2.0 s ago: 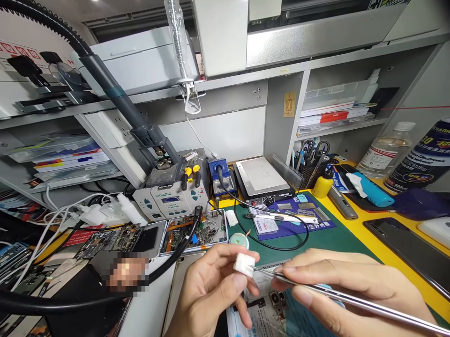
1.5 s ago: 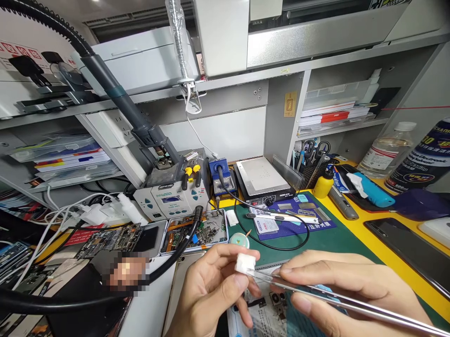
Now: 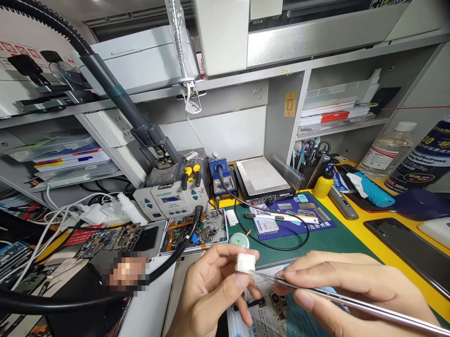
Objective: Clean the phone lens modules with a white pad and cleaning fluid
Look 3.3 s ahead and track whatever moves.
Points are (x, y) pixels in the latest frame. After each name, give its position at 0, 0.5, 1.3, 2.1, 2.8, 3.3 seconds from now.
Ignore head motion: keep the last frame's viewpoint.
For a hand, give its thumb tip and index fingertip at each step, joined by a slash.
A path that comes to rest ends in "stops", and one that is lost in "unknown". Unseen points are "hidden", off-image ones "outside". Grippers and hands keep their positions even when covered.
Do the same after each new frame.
small white sponge pad: (245, 263) (248, 266) (252, 271) (239, 252) (233, 243) hidden
long metal tweezers: (355, 302) (356, 300) (357, 303) (359, 300) (364, 279) (343, 284)
left hand: (253, 272)/(252, 257) (256, 275)/(255, 257) (260, 280)/(259, 262) (239, 259)/(239, 250) (228, 251)/(235, 249) (230, 262)/(230, 251)
right hand: (294, 293)/(287, 289) (295, 288)/(287, 287) (292, 289)/(284, 288) (297, 284)/(284, 281) (294, 259)/(279, 257) (283, 272)/(270, 273)

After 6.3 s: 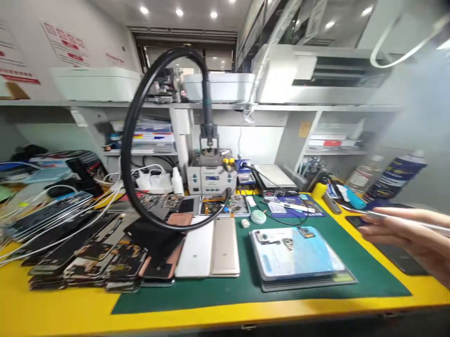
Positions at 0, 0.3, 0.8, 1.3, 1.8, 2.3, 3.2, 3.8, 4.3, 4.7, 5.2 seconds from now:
small white sponge pad: (245, 223) (245, 223) (248, 220) (273, 212) (276, 215) (279, 215) (284, 219) (284, 221) stops
long metal tweezers: (404, 220) (370, 195) (332, 198) (339, 202) (344, 207) (354, 215) (343, 216) stops
left hand: (189, 251)/(193, 245) (235, 270)/(229, 280) (255, 221)/(251, 216) (287, 217)/(281, 212) (285, 217)/(288, 216) (282, 212)/(293, 215) (290, 219)/(299, 220) (288, 217)/(294, 217) (289, 220)/(294, 219) stops
right hand: (391, 221)/(380, 215) (338, 197)/(328, 194) (308, 196)/(303, 198) (320, 205)/(311, 205) (317, 208)/(308, 207) (318, 218)/(315, 218) (313, 223)/(312, 222) (312, 219)/(311, 214) stops

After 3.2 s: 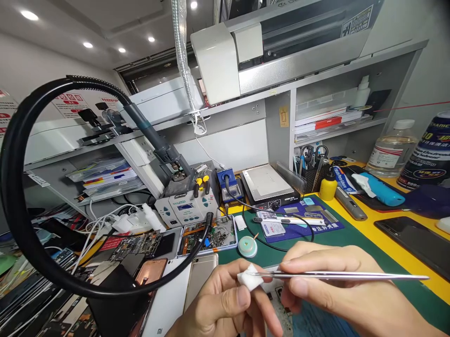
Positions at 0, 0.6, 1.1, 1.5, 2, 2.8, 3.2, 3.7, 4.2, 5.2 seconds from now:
long metal tweezers: (341, 275) (339, 268) (340, 271) (341, 268) (342, 272) (339, 266) (344, 273) (350, 277) (352, 274) (333, 270)
left hand: (250, 287)/(268, 283) (247, 283)/(262, 276) (249, 289)/(263, 279) (248, 285)/(261, 278) (251, 291)/(264, 280) (245, 290)/(260, 280) (244, 283)/(259, 275) (244, 284)/(260, 275) (245, 282)/(261, 274) (253, 281)/(255, 262)
right hand: (291, 290)/(286, 291) (290, 281)/(284, 273) (288, 285)/(284, 283) (290, 279)/(285, 273) (288, 287)/(281, 277) (292, 287)/(291, 289) (289, 290)/(283, 285) (288, 287)/(286, 292) (295, 288)/(294, 288) (283, 274)/(278, 279)

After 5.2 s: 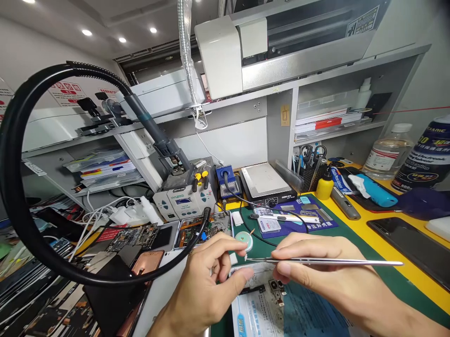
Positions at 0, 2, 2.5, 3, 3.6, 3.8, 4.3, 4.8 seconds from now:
small white sponge pad: hidden (230, 260) (230, 260) (230, 260) (233, 244) (235, 245) (233, 247) (237, 257)
long metal tweezers: (325, 262) hidden hidden (308, 212) (340, 218) (341, 224) (319, 242) (318, 263)

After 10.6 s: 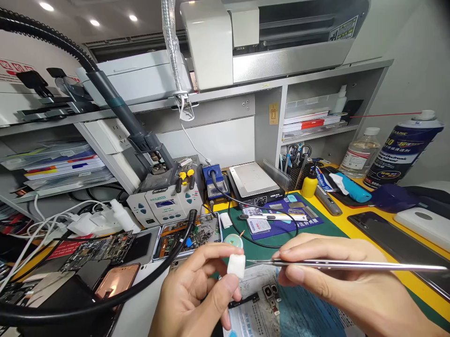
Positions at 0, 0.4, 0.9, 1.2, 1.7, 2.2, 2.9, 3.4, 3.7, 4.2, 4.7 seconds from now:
long metal tweezers: (345, 265) (339, 265) (341, 265) (333, 264) (334, 269) (335, 267) (332, 269) (333, 270) (333, 268) (330, 267) (333, 264)
left hand: (244, 269)/(240, 252) (243, 270)/(242, 254) (238, 268)/(241, 255) (242, 271)/(245, 257) (242, 272)/(245, 256) (241, 271)/(245, 257) (244, 273)/(248, 257) (244, 274)/(247, 258) (240, 270)/(245, 256) (242, 270)/(245, 256) (235, 266)/(240, 252)
right hand: (284, 270)/(279, 266) (283, 276)/(277, 272) (284, 274)/(278, 269) (279, 275)/(271, 265) (280, 282)/(276, 280) (280, 277)/(271, 267) (280, 284)/(273, 272) (281, 286)/(273, 270) (281, 281)/(274, 268) (282, 284)/(276, 274) (283, 273)/(277, 268)

